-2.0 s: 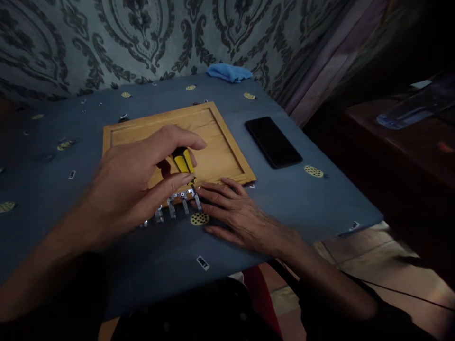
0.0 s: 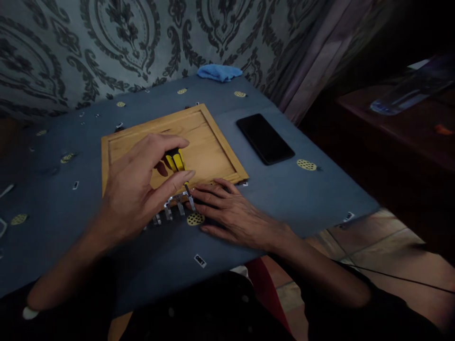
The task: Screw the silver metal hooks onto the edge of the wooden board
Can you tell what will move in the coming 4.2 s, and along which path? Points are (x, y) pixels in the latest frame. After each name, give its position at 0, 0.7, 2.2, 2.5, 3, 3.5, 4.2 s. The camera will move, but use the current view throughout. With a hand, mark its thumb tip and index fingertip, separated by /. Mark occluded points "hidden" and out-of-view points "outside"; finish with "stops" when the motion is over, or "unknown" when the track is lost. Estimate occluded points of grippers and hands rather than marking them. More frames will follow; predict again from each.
yellow and black screwdriver: (178, 165) (179, 168) (179, 168) (180, 169) (178, 169) (177, 174) (174, 168)
left hand: (186, 168)/(189, 145) (185, 172)/(189, 149) (184, 174)/(190, 150) (189, 175)/(191, 152) (187, 172)/(191, 152) (183, 176)/(193, 158) (181, 173)/(186, 151)

